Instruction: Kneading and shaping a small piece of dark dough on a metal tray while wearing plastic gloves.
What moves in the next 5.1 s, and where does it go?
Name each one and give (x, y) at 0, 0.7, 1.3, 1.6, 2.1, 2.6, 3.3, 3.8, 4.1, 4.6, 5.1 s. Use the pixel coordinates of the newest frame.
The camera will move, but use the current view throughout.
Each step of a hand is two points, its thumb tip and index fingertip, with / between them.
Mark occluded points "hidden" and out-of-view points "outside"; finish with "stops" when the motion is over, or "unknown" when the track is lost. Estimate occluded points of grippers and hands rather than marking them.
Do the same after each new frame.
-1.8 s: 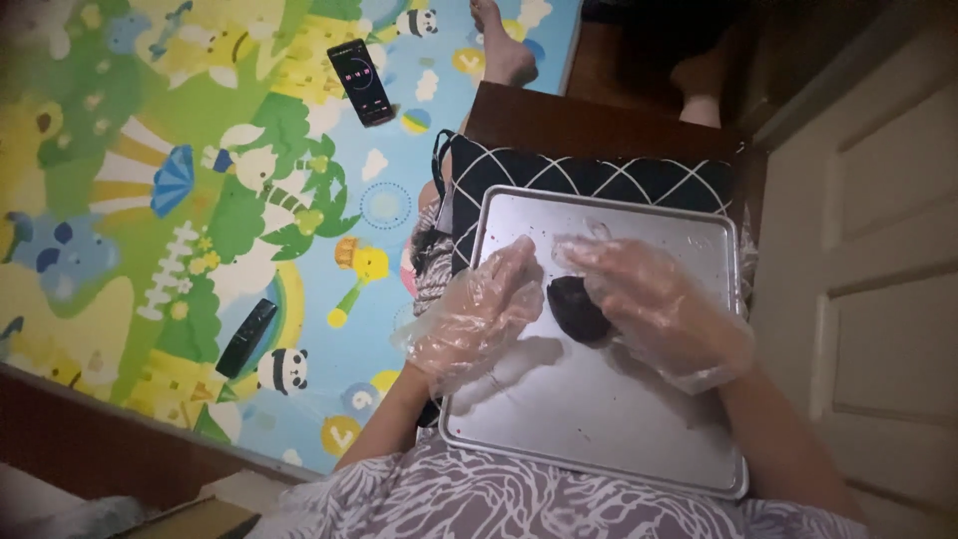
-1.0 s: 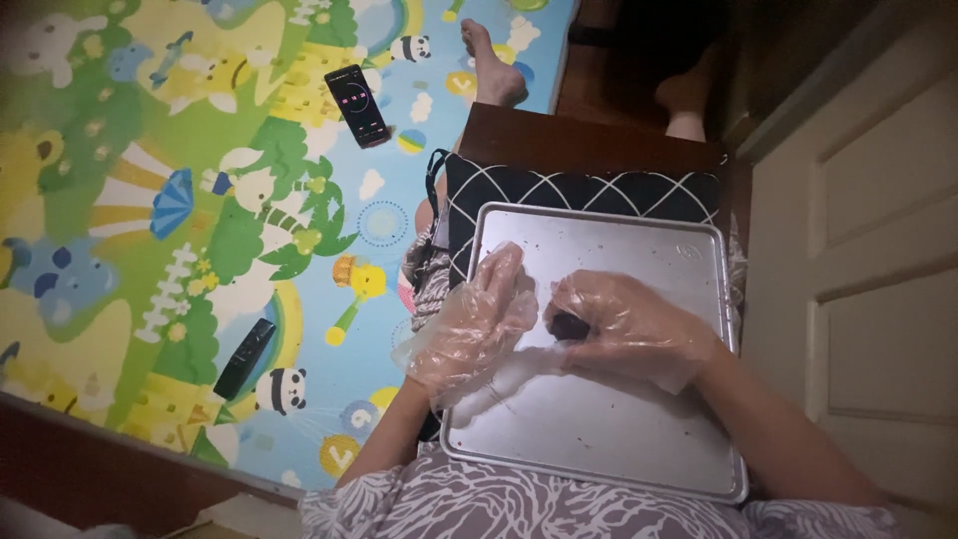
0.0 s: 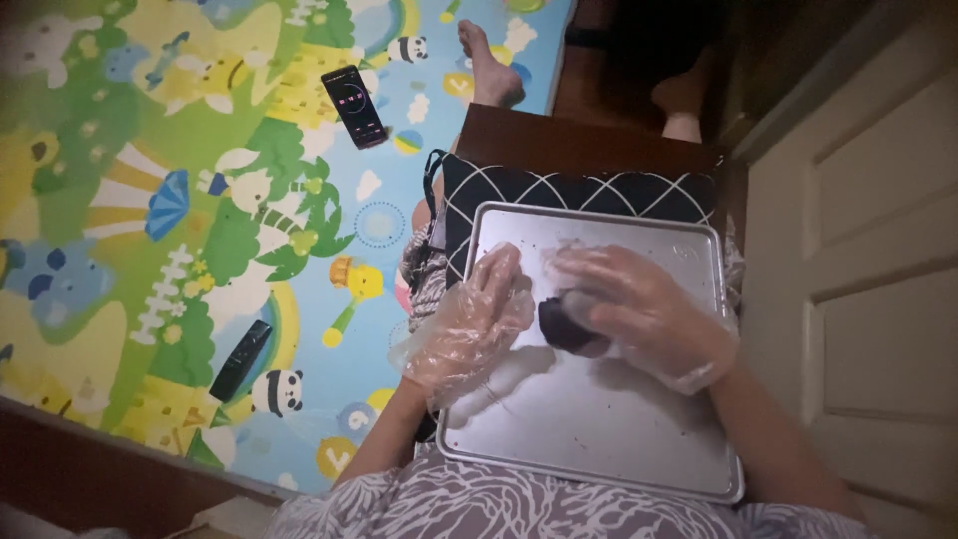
dark dough lump: (570, 323) (571, 335) (600, 346) (572, 327) (566, 328) (556, 333) (561, 326) (563, 324) (564, 324) (554, 329) (583, 333)
left hand: (518, 324)/(517, 251) (520, 330)/(514, 259) (523, 319)/(518, 254) (522, 328)/(515, 255) (527, 331)/(514, 258) (525, 326)/(518, 272) (515, 333)/(513, 264) stops
right hand: (571, 346)/(556, 298) (553, 364)/(549, 341) (584, 370)/(559, 341) (577, 351)/(546, 305) (568, 332)/(560, 324) (537, 374)/(526, 323) (565, 323)/(539, 294) (576, 333)/(568, 335) (574, 334)/(562, 330) (534, 366)/(524, 316) (555, 341)/(548, 316)

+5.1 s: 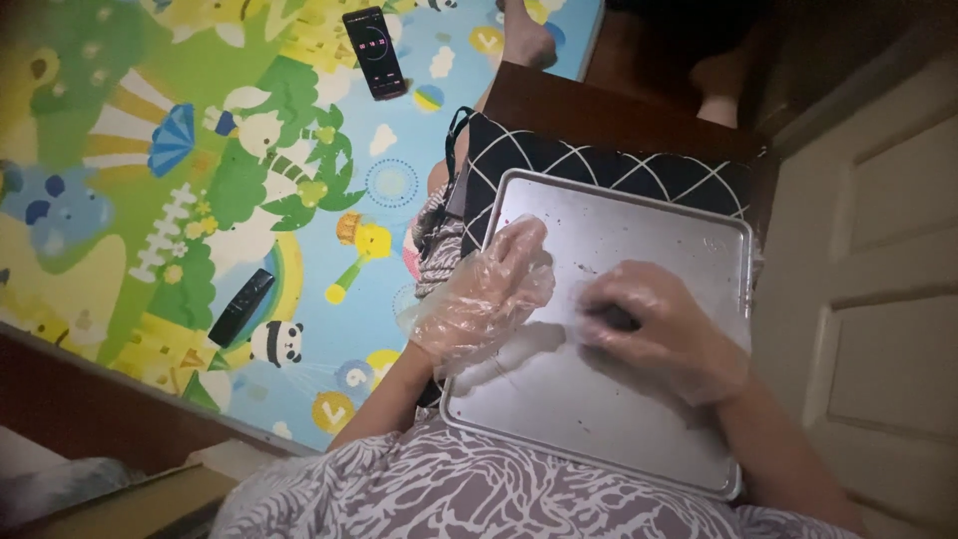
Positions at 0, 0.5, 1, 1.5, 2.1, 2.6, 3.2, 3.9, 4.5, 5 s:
dark dough lump: (611, 319) (598, 306) (608, 314) (590, 320) (626, 322) (605, 324) (599, 351) (594, 327) stops
left hand: (541, 302)/(541, 230) (536, 306)/(542, 236) (549, 319)/(561, 243) (542, 312)/(553, 244) (559, 320)/(570, 273) (539, 318)/(547, 242) (540, 322)/(558, 265) (534, 309)/(555, 250) (536, 309)/(552, 245) (542, 312)/(557, 254)
right hand: (579, 325)/(575, 297) (620, 293)/(608, 266) (627, 291)/(606, 274) (573, 362)/(562, 312) (600, 342)/(583, 292) (587, 360)/(559, 272) (572, 389)/(559, 306) (570, 370)/(562, 299) (569, 376)/(560, 291) (576, 363)/(563, 312)

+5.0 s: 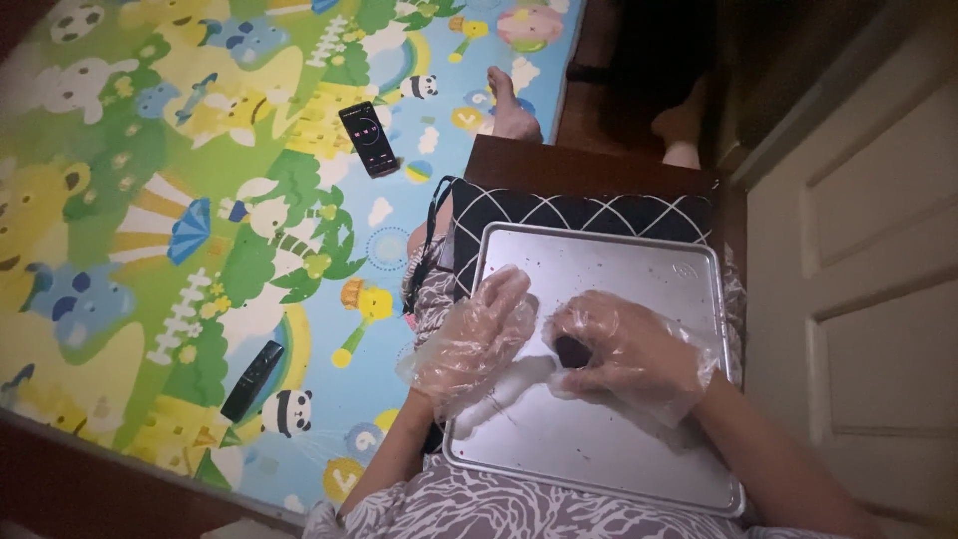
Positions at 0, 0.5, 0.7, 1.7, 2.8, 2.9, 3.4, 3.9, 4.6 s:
dark dough lump: (575, 350) (592, 333) (574, 333) (570, 335) (586, 347) (588, 347) (586, 285) (577, 302) (579, 297)
left hand: (524, 343)/(534, 290) (517, 341)/(526, 279) (523, 340)/(528, 280) (454, 269)/(468, 249) (431, 206)/(432, 210) (430, 203)/(429, 206) (419, 207)/(432, 185) (545, 296)/(564, 286) (550, 302)/(567, 274)
right hand: (557, 383)/(541, 338) (570, 366)/(558, 326) (578, 375)/(539, 316) (555, 377)/(540, 306) (578, 377)/(575, 361) (577, 375)/(575, 359) (582, 332)/(567, 309) (821, 253)/(770, 240) (725, 251)/(721, 269)

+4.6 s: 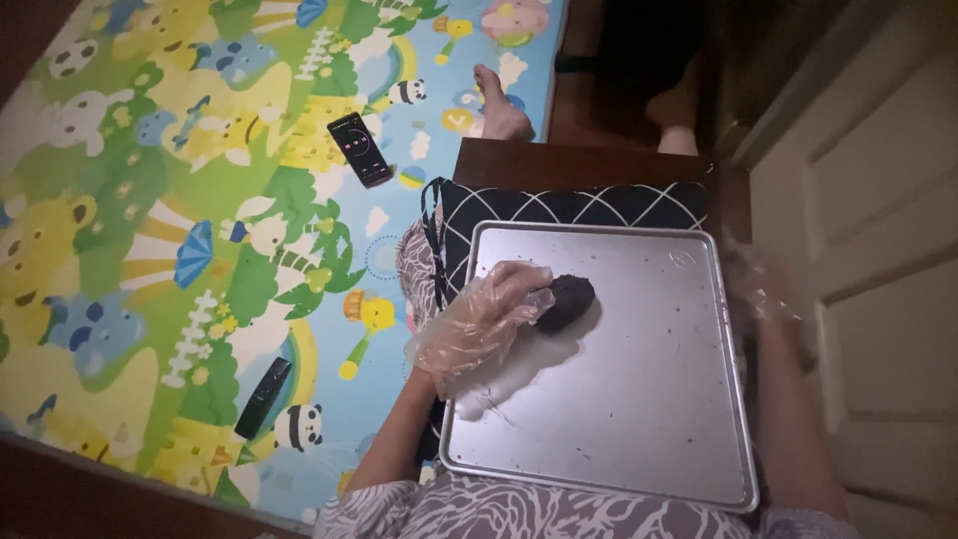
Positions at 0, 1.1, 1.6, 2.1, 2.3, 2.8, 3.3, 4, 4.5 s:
dark dough lump: (563, 304) (554, 306) (553, 324) (534, 312) (536, 319) (552, 354) (556, 331) (557, 353) (558, 364)
left hand: (534, 311)/(549, 281) (529, 323)/(541, 274) (527, 302)/(508, 240) (476, 282)/(490, 243) (485, 288)/(496, 256) (513, 297)/(505, 250) (519, 316)/(520, 270) (519, 304)/(500, 252) (520, 313)/(506, 257)
right hand: (725, 237)/(723, 255) (769, 225)/(764, 224) (548, 366)/(525, 292) (521, 368)/(508, 295) (521, 363)/(516, 319) (539, 387)/(539, 348) (551, 363)/(520, 306) (552, 353)/(548, 349) (552, 362)/(552, 357)

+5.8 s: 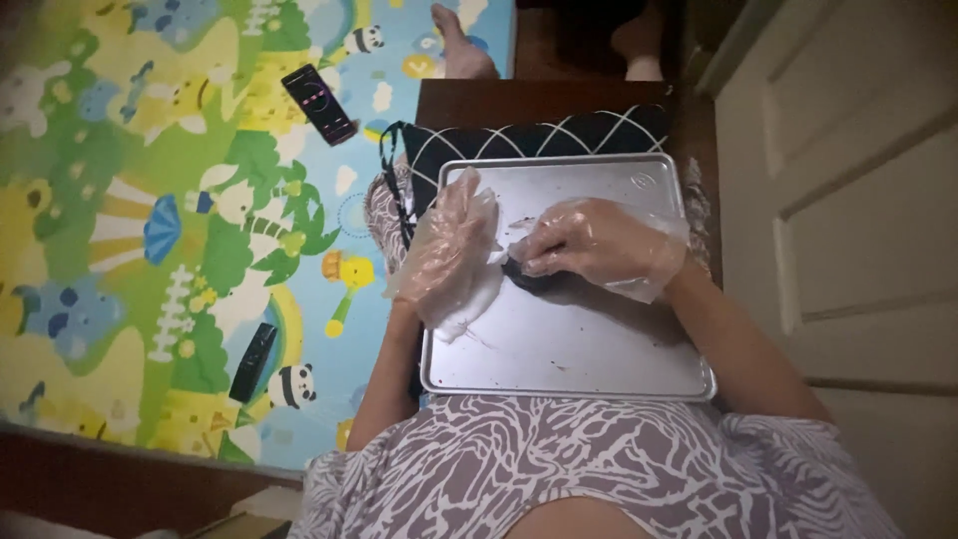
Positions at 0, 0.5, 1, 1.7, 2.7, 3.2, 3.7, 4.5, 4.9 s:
dark dough lump: (536, 268) (536, 265) (535, 267) (535, 266) (534, 266) (540, 275) (535, 288) stops
metal baking tray: (564, 274) (564, 274) (564, 274) (564, 274) (564, 274) (569, 286) (567, 301) (561, 294) (558, 299)
left hand: (488, 229)/(487, 186) (481, 220)/(486, 187) (486, 218)/(481, 180) (482, 224)/(482, 185) (473, 217)/(466, 178) (464, 227)/(453, 190) (451, 256)/(448, 226) (428, 215)/(456, 266) (434, 222)/(452, 261)
right hand: (528, 266)/(524, 264) (529, 267)/(521, 265) (530, 265)/(521, 263) (527, 265)/(521, 264) (528, 266)/(523, 266) (538, 275)/(528, 275) (535, 293)/(522, 291) (533, 288)/(521, 287) (535, 260)/(528, 264)

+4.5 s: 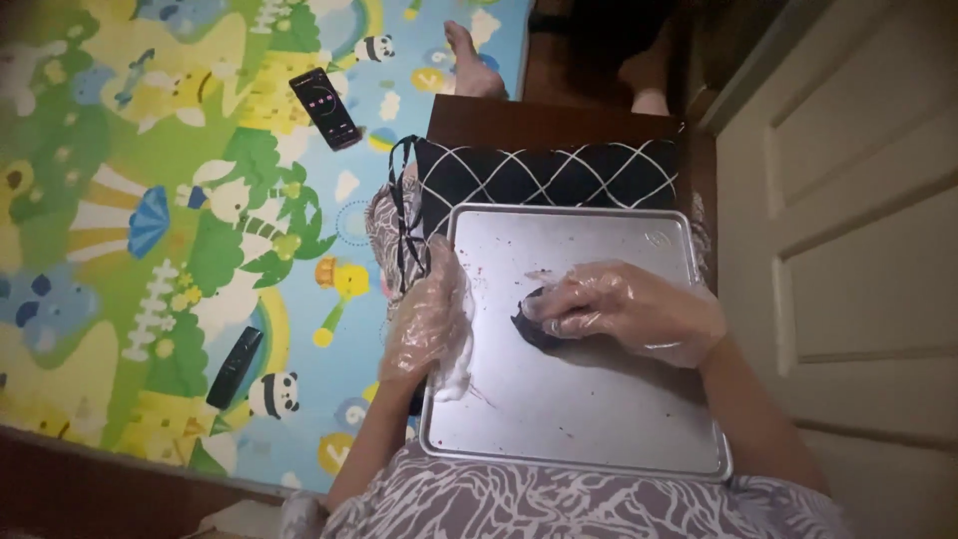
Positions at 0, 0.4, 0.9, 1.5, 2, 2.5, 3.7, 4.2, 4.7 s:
left hand: (444, 245)/(464, 294) (450, 254)/(462, 290) (456, 263)/(458, 282) (458, 271)/(453, 270) (458, 276)/(448, 263) (456, 291)/(442, 247) (458, 288)/(444, 249) (456, 289)/(442, 255) (457, 292)/(442, 262)
right hand: (549, 328)/(536, 325) (554, 300)/(544, 302) (526, 349)/(499, 290) (527, 375)/(508, 314) (530, 363)/(510, 311) (537, 346)/(516, 299) (540, 295)/(515, 279) (553, 291)/(536, 304) (553, 287)/(540, 258)

